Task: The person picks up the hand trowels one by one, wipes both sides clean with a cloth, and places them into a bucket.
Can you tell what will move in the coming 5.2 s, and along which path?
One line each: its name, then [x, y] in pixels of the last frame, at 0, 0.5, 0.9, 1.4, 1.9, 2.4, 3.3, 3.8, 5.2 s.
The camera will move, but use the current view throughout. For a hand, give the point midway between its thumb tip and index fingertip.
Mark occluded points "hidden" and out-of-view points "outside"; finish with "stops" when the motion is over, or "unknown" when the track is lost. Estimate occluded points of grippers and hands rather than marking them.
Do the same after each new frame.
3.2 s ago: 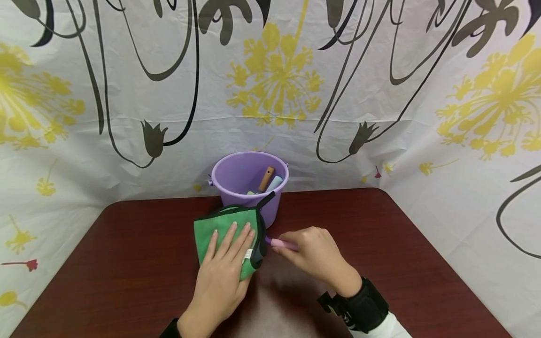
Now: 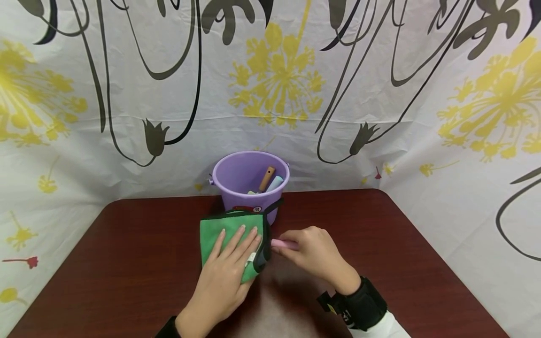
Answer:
green cloth with black trim: [235, 246] [220, 234] [217, 247] [208, 251] [197, 260] [190, 269] [184, 268] hidden [158, 263]
purple trowel with pink handle: [273, 242] [267, 241] [266, 238] [270, 218] [284, 194] [282, 176] [262, 173] [253, 180] [255, 190]
left hand: [260, 256] [243, 240] [217, 230] [200, 226] [184, 232] [178, 243] [180, 248] unknown
right hand: [279, 248] [281, 248] [284, 247] [288, 231] [305, 207] [305, 182] [274, 171] [263, 177] [255, 196]

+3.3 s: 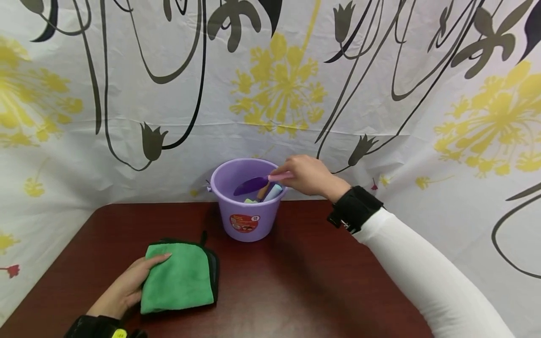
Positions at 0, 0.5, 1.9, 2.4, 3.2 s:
green cloth with black trim: [179, 277] hidden [150, 271] [147, 268] [147, 268]
purple trowel with pink handle: [263, 181] [254, 187] [254, 198] hidden hidden
right hand: [275, 180] [263, 185] [254, 204] [264, 203] [262, 202]

